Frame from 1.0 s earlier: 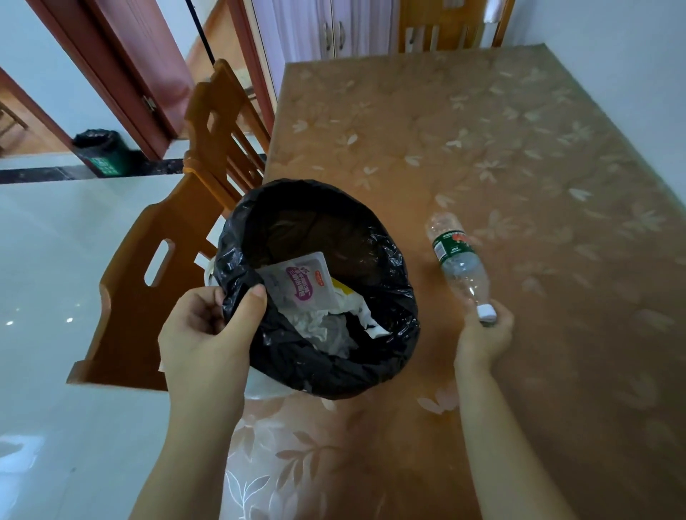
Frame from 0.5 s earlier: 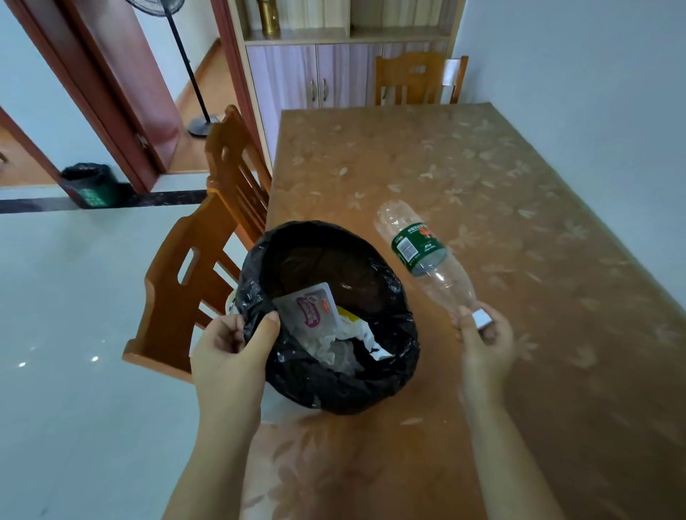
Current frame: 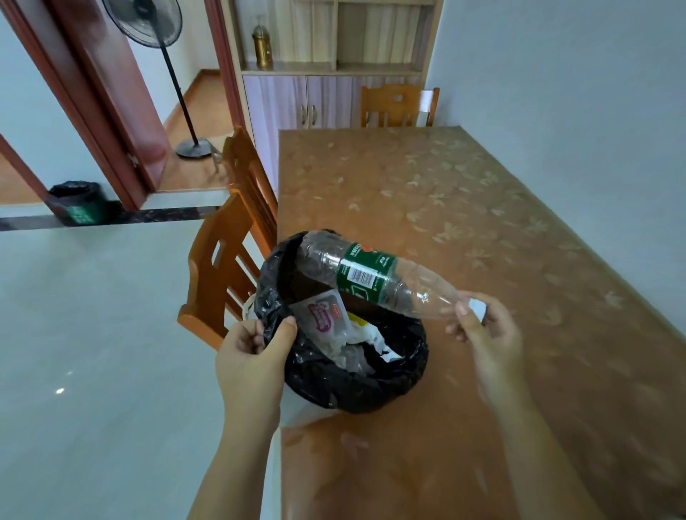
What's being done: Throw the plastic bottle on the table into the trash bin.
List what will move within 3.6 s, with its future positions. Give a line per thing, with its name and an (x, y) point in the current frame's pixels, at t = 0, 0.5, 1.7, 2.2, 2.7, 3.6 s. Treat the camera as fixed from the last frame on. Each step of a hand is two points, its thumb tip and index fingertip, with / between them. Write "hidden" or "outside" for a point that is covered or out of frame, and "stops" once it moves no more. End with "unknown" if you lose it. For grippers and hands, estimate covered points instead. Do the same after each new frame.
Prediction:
clear plastic bottle with green label: (384, 282) (382, 378) outside outside outside (139, 421)
trash bin with black liner: (339, 324) (366, 372) outside outside outside (150, 411)
left hand: (287, 317)/(276, 334) (303, 364)/(295, 382) outside outside outside (114, 428)/(108, 435)
right hand: (455, 304)/(453, 296) (415, 371)/(423, 345) outside/(214, 499) outside (36, 453)/(45, 440) (148, 425)/(158, 416)

